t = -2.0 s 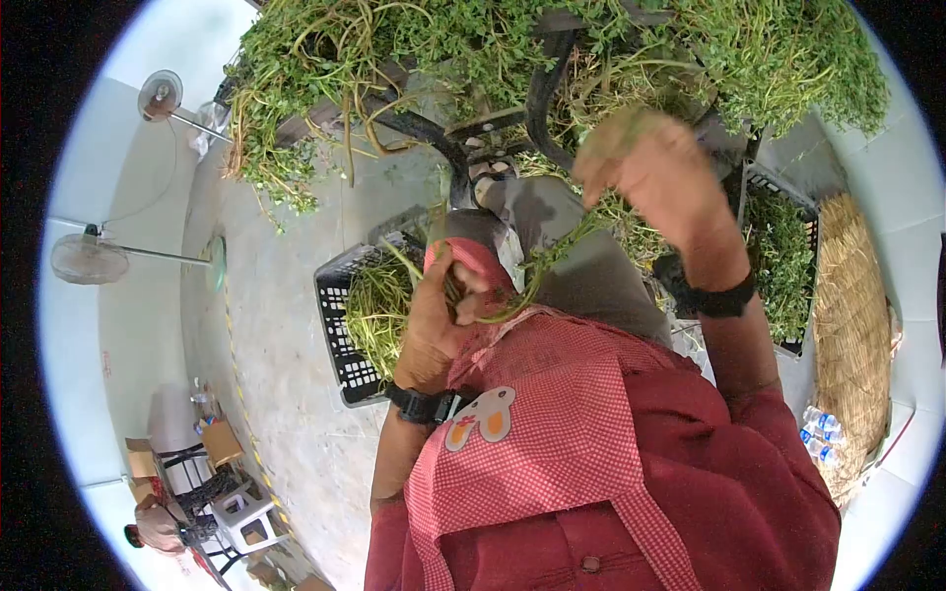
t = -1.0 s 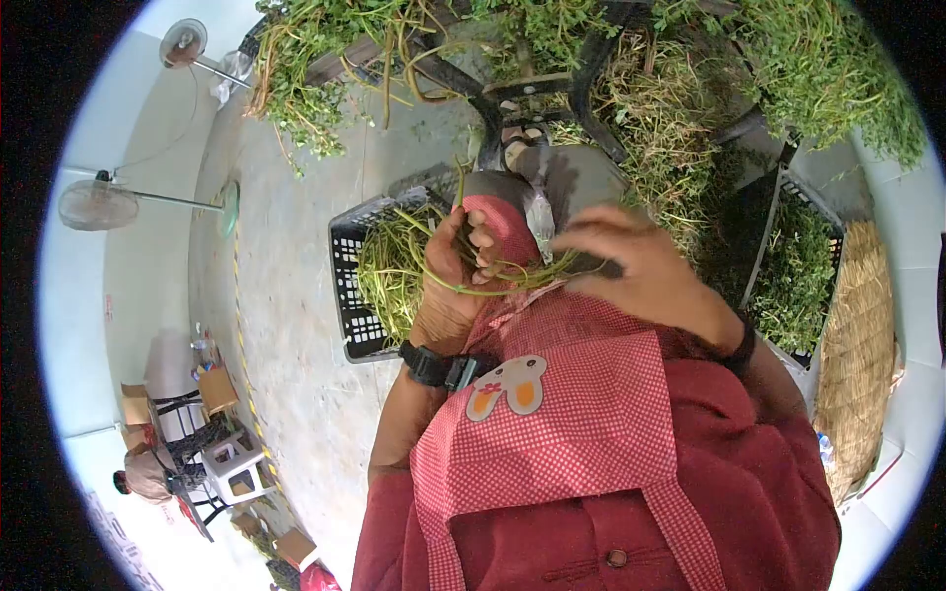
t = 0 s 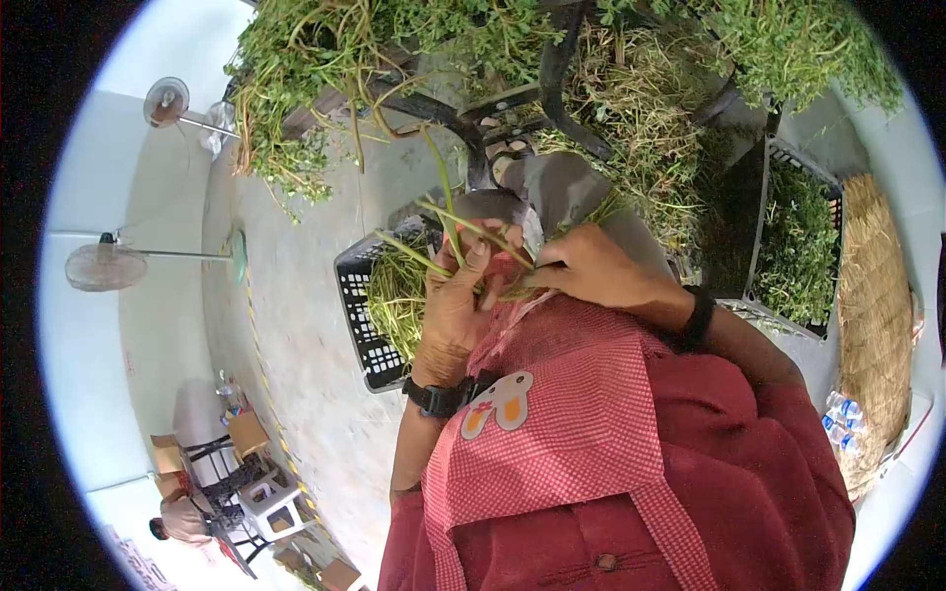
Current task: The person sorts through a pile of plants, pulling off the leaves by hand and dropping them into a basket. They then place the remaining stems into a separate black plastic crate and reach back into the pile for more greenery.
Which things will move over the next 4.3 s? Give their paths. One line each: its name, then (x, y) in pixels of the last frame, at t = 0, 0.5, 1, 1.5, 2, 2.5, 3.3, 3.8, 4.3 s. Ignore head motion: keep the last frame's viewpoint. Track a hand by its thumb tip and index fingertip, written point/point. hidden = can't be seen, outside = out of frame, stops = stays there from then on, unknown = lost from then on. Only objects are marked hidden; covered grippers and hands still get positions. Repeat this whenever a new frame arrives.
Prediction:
small bunch of green stems: (480, 259) (482, 266) (500, 268) (476, 287) (454, 303) (467, 301) (467, 301) (458, 309) (452, 309)
left hand: (477, 235)/(490, 228) (490, 249)/(505, 247) (517, 250)/(515, 218) (416, 232)/(452, 259) (369, 243)/(400, 299) (389, 246)/(422, 305) (391, 252)/(424, 306) (349, 267)/(393, 324) (347, 269)/(389, 317)
right hand: (535, 280)/(548, 271) (569, 236)/(573, 230) (530, 255)/(536, 252) (682, 129)/(678, 139) (559, 264)/(558, 244) (536, 242)/(538, 226) (532, 269)/(532, 255) (636, 197)/(635, 197) (558, 300)/(547, 281)

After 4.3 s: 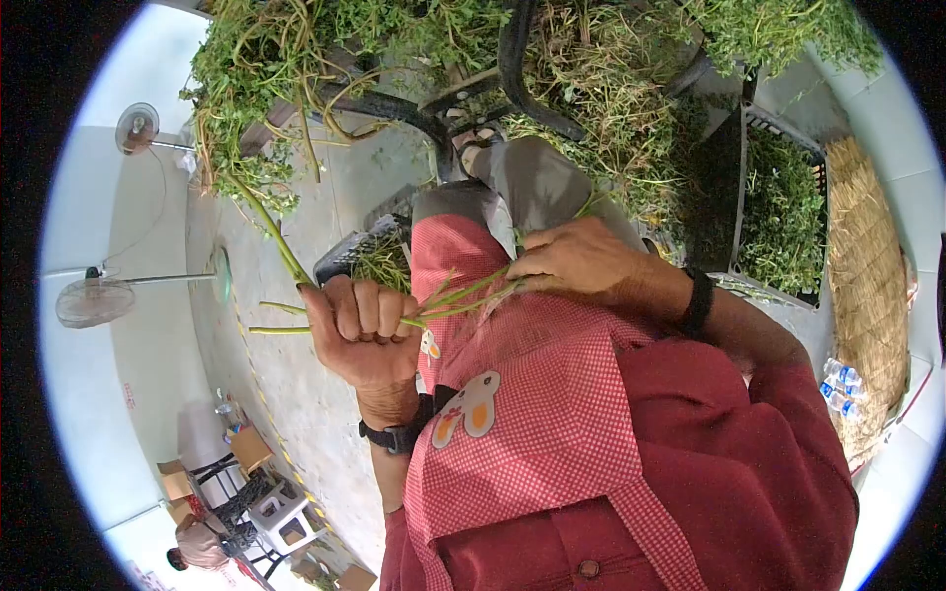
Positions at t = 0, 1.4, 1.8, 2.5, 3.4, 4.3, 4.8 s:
small bunch of green stems: (411, 315) (421, 290) (412, 314) (410, 310) (422, 305) (415, 309) (436, 302)
left hand: (298, 288)/(345, 332) (309, 260)/(347, 305) (306, 281)/(345, 324) (310, 278)/(342, 322) (321, 272)/(357, 312) (316, 274)/(350, 318) (333, 260)/(368, 310)
right hand: (525, 294)/(513, 274) (547, 261)/(553, 258) (650, 148)/(650, 143) (555, 241)/(550, 223) (585, 235)/(584, 220) (575, 206)/(582, 193) (621, 130)/(614, 146)

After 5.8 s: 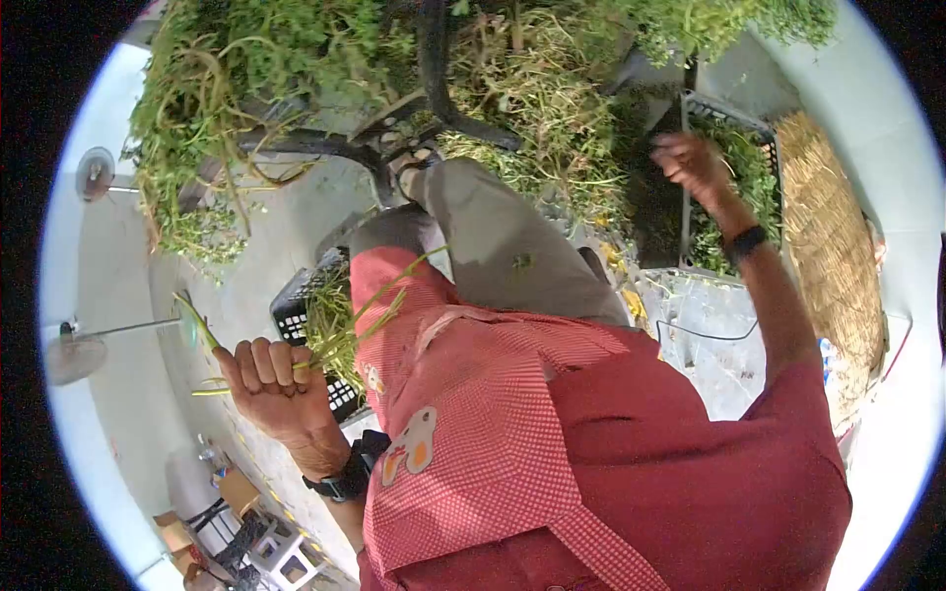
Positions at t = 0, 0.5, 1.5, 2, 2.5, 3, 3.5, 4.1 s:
small bunch of green stems: (303, 362) (253, 387) (250, 363) (262, 357) hidden hidden hidden hidden
left hand: (215, 348)/(254, 388) (195, 386)/(223, 405) (254, 359)/(255, 353) (264, 351)/(267, 359) (280, 350)/(262, 354) (336, 276)/(335, 271) (388, 152)/(398, 158) (361, 229)/(376, 225)
right hand: (665, 153)/(666, 141) (674, 135)/(668, 127) (551, 215)/(534, 197) (567, 213)/(558, 196) (556, 162)/(554, 146) (568, 176)/(564, 163) (576, 186)/(571, 177) (493, 184)/(496, 182)

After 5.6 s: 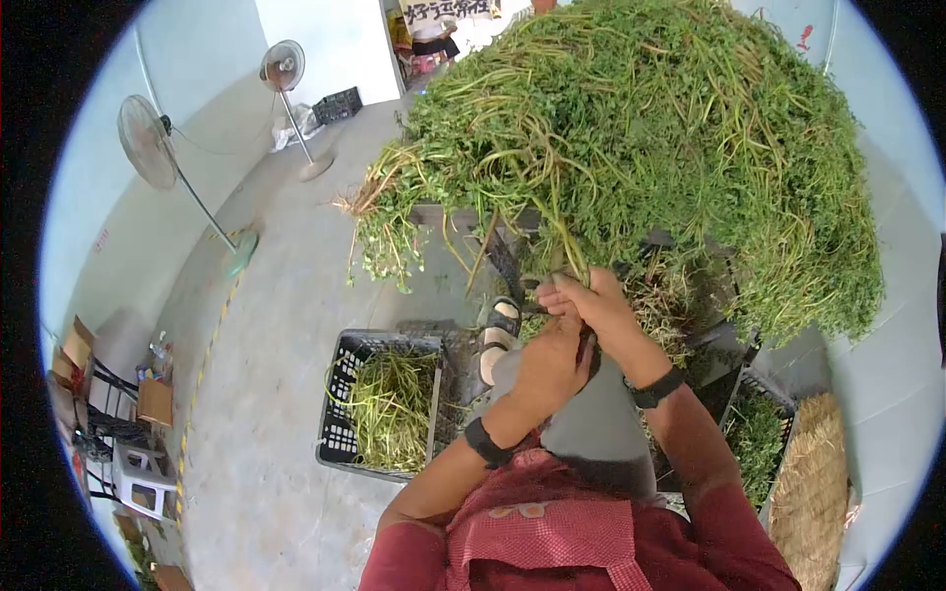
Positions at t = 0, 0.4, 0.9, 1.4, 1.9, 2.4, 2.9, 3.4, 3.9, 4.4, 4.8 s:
large bunch of long leafy stems: (554, 222) (578, 208) (630, 212) (674, 232) (656, 221) (650, 228) (681, 219) (707, 252) (697, 304) (593, 416) (555, 425)
left hand: (583, 346)/(583, 310) (523, 232)/(511, 183) (543, 235)/(527, 183) (552, 243)/(543, 192) (565, 282)/(542, 268) (617, 331)/(610, 338) (620, 359)/(618, 330) (644, 290)/(637, 234) (763, 331)/(763, 338) (630, 436)/(640, 385) (593, 373)/(616, 373)
right hand: (556, 276)/(551, 280) (654, 252)/(644, 278) (742, 262)/(720, 269) (793, 295)/(775, 297) (707, 319)/(692, 327) (665, 307)/(642, 319) (719, 292)/(715, 297) (761, 298)/(761, 281) (766, 272)/(768, 253) (655, 328)/(639, 318) (598, 345)/(565, 340)

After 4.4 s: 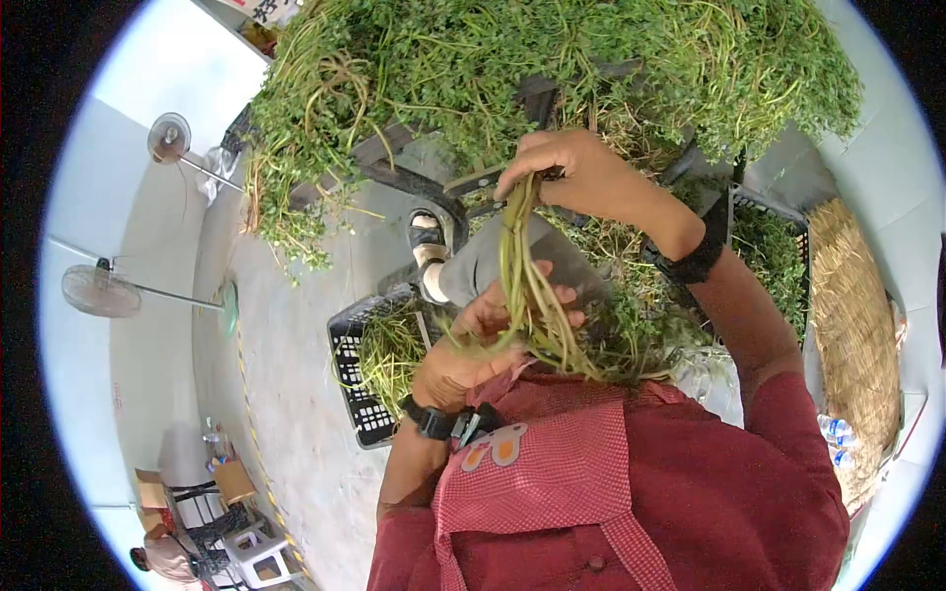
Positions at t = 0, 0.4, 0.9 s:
large bunch of long leafy stems: (544, 310) (509, 336) (492, 349)
left hand: (533, 348)/(544, 270) (459, 287)/(517, 265) (450, 281)/(475, 301)
right hand: (541, 193)/(505, 192) (494, 238)/(450, 251) (542, 222)/(530, 176)

